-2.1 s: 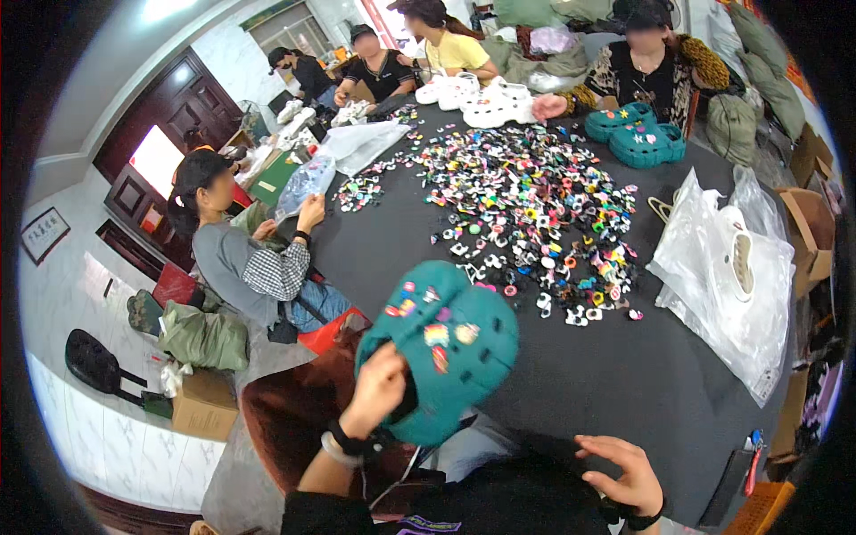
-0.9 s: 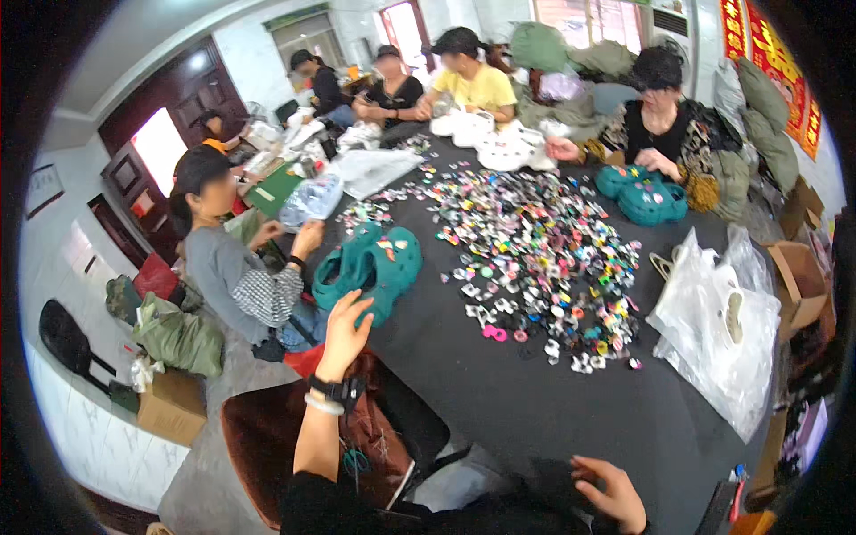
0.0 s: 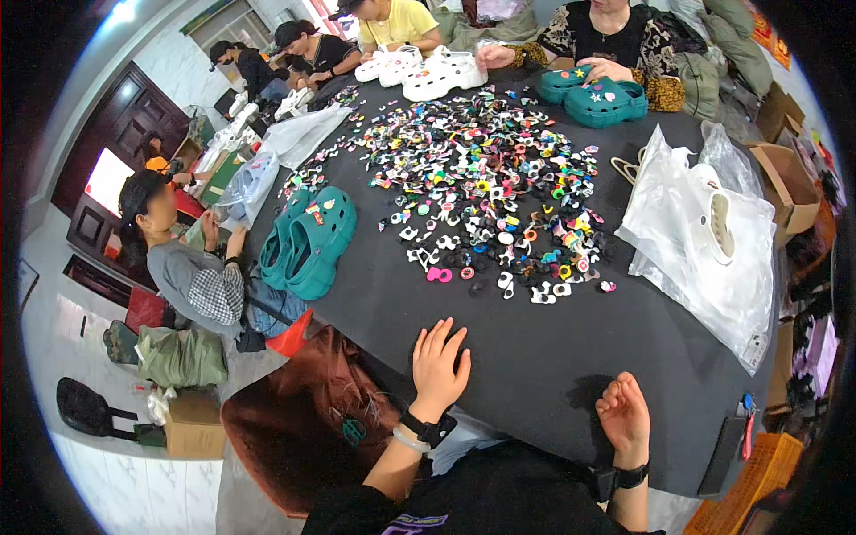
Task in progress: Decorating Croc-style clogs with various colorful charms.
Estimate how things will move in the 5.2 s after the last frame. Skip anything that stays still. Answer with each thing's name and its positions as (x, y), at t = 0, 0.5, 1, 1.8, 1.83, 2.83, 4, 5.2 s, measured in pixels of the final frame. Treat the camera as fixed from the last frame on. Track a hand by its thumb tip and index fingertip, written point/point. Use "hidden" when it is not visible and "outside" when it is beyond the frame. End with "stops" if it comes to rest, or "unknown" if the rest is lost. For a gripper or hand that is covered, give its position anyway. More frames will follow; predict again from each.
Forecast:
small shoe charm: hidden hidden hidden hidden hidden hidden (434, 222) (451, 261)
left hand: (465, 351)/(462, 330) (469, 351)/(466, 331) (469, 348)/(467, 329) (470, 349)/(468, 330) (470, 349)/(468, 330) (469, 350)/(467, 331) (430, 226)/(440, 219) (453, 274)/(452, 253)

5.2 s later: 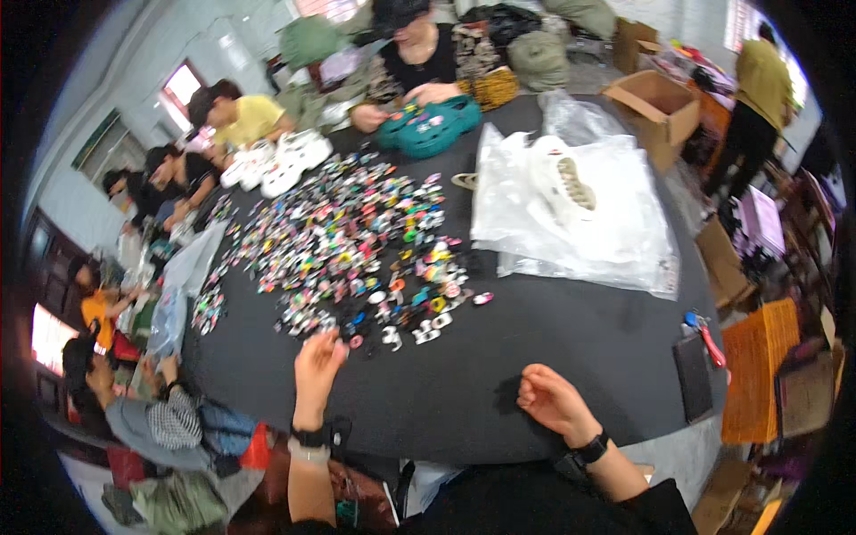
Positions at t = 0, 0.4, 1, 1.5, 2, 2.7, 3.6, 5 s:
green woven sack: hidden (706, 307) (706, 307) (671, 314) (661, 311) (692, 326) (698, 405) (683, 460)
small shoe charm: (337, 337) (401, 372) hidden hidden hidden hidden hidden hidden
left hand: (343, 348)/(336, 330) (398, 375)/(398, 364) (444, 317)/(436, 288) (428, 320)/(416, 286) (607, 454)/(615, 396) (588, 447)/(617, 394) (599, 436)/(634, 392) (604, 480)/(636, 444)
right hand: (534, 374)/(527, 374) (577, 411)/(563, 409) (656, 432)/(652, 428) (641, 389)/(659, 380) (644, 394)/(645, 385) (676, 411)/(674, 407) (682, 464)/(685, 456) (574, 451)/(571, 443)

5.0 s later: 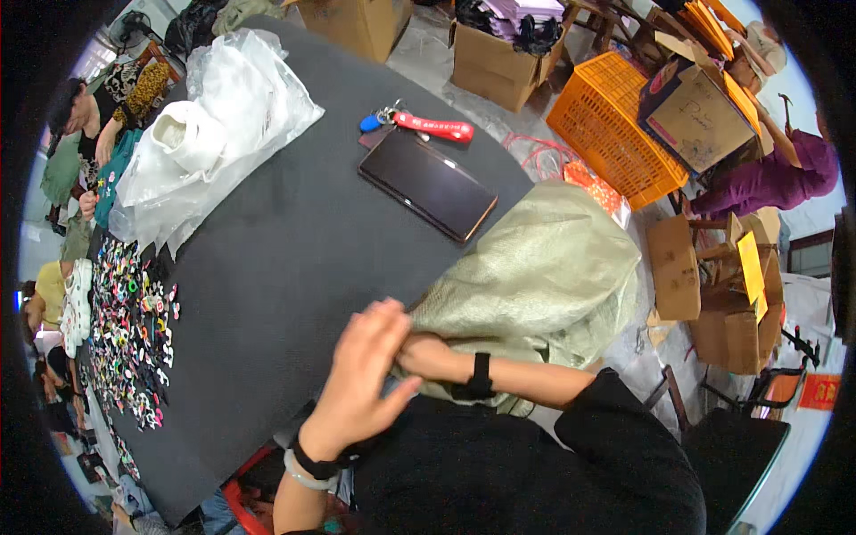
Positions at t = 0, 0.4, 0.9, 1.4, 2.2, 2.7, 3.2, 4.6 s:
green woven sack: (542, 281) (527, 292) (523, 293) (525, 294) (524, 297) (358, 419) stops
clear plastic zip bag: hidden hidden hidden (531, 322) (522, 336) (587, 362) outside (198, 388)
pair of black clogs with charms: hidden hidden hidden (524, 322) (518, 338) (580, 365) outside (195, 388)
left hand: (412, 383)/(405, 321) (434, 375)/(429, 356) (410, 364)/(406, 335) (395, 368)/(388, 338) (375, 411)/(365, 384) (339, 449)/(337, 410) (264, 487)/(249, 437) (218, 456)/(219, 450)
right hand: (391, 356)/(389, 347) (482, 355)/(491, 348) (526, 319)/(524, 305) (549, 229)/(551, 221) (540, 309)/(553, 284) (636, 342)/(631, 344) unknown

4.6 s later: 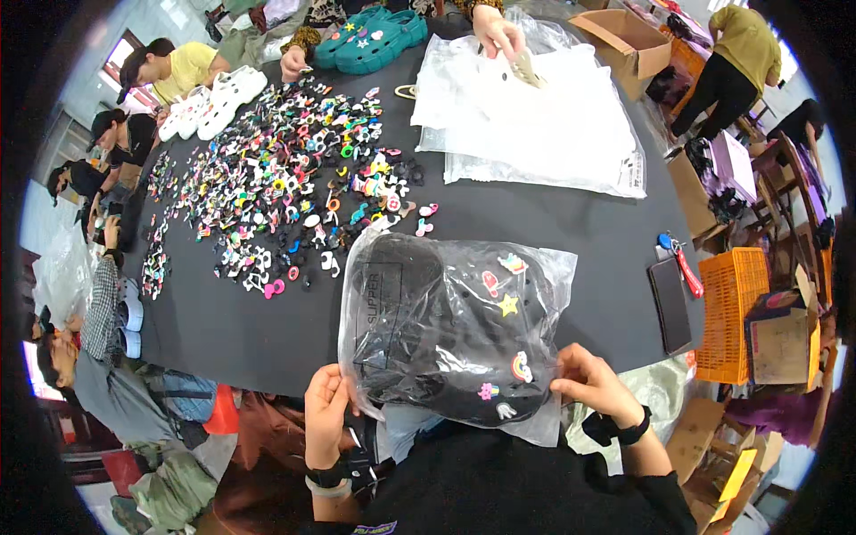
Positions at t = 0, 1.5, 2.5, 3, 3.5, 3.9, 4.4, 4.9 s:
clear plastic zip bag: (455, 332) (466, 334) (451, 339) (454, 332) (464, 320) (465, 313) (474, 318) (464, 347)
pair of black clogs with charms: (452, 330) (465, 335) (464, 329) (442, 330) (481, 308) (480, 311) (491, 306) (445, 351)
left hand: (345, 378)/(350, 371) (352, 272)/(361, 273) (422, 441)/(423, 456) (371, 346)/(375, 328) (364, 339)/(372, 324) (432, 361)/(430, 310) (439, 374)/(443, 355) (404, 369)/(379, 364)
right hand: (552, 383)/(560, 373) (368, 264)/(373, 260) (363, 226)/(355, 212) (496, 263)/(466, 185) (613, 311)/(617, 276) (605, 291)/(595, 284) (604, 281)/(599, 283) (614, 282)/(610, 297)

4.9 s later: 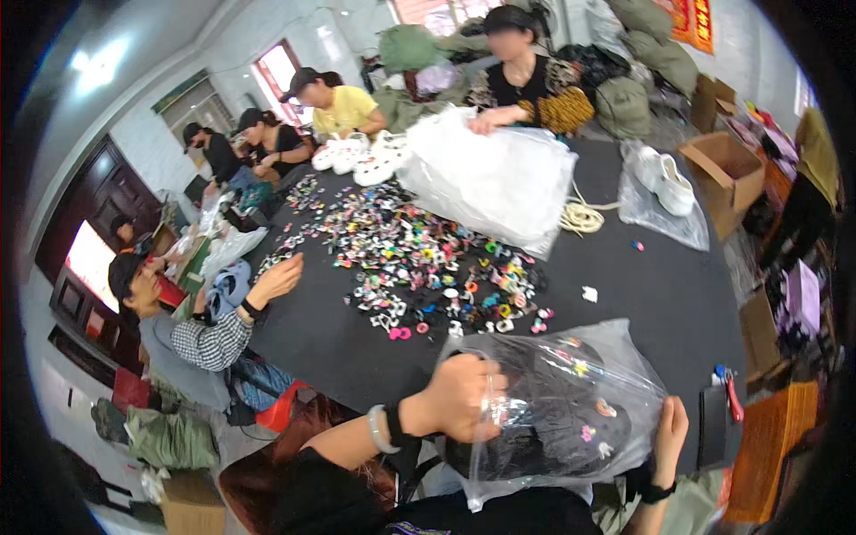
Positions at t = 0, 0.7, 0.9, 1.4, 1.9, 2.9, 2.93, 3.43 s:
clear plastic zip bag: (555, 408) (542, 393) (541, 408) (581, 438) (586, 409) (605, 346) (604, 344) (587, 410)
pair of black clogs with charms: (542, 408) (505, 402) (518, 413) (537, 443) (501, 418) (481, 415) (482, 415) (491, 452)
left hand: (501, 419)/(485, 410) (437, 394)/(423, 393) (453, 430)/(441, 422) (454, 489)/(452, 469) (423, 458)/(406, 446) (425, 460)/(410, 449) (425, 458)/(410, 447) (442, 480)/(431, 471)
right hand: (670, 399)/(664, 412) (698, 391)/(671, 367) (661, 409)/(621, 391) (644, 426)/(623, 391) (700, 432)/(651, 395) (700, 338)/(683, 323) (704, 339)/(688, 322) (614, 351)/(616, 311)

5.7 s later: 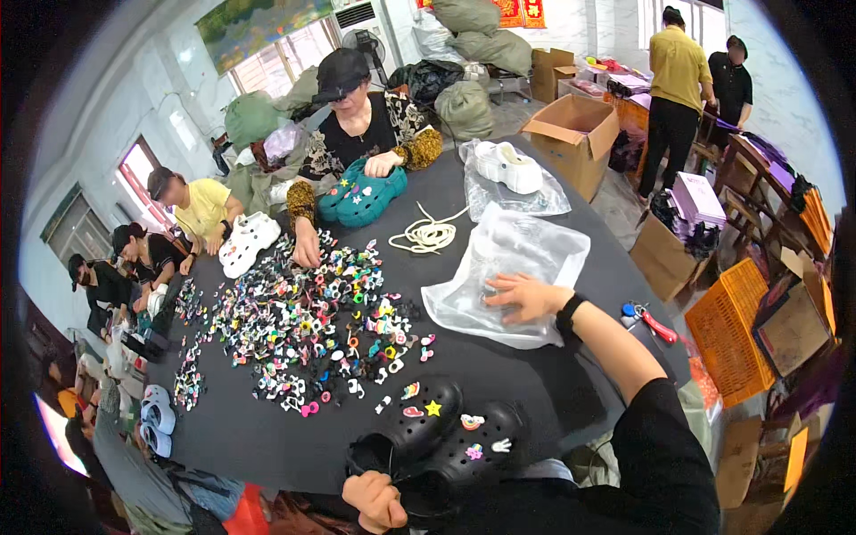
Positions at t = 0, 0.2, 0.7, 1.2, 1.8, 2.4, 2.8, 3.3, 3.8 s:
clear plastic zip bag: (506, 278) (511, 269) (524, 271) (507, 238) (502, 254) (506, 260) stops
pair of black clogs with charms: (435, 444) (433, 447) (435, 450) (435, 447) (434, 445) (443, 424) (440, 440) (433, 449) (436, 451)
white clog: (508, 167) (508, 167) (508, 167) (508, 167) (508, 167) (504, 165) (507, 107) (493, 220) (479, 243)
left hand: (398, 497)/(389, 496) (398, 497)/(392, 496) (401, 500)/(392, 501) (396, 494)/(393, 494) (397, 494)/(392, 498) (397, 498)/(393, 501) (397, 494)/(393, 498) (405, 497)/(395, 499) (428, 534)/(407, 505)
right hand: (507, 325)/(484, 295) (530, 301)/(506, 252) (592, 242)/(606, 232) (565, 184)/(566, 175) (505, 276)/(500, 241) (529, 173)/(524, 172) (531, 116)/(528, 113) (519, 245)/(507, 225) (568, 455)/(543, 433)

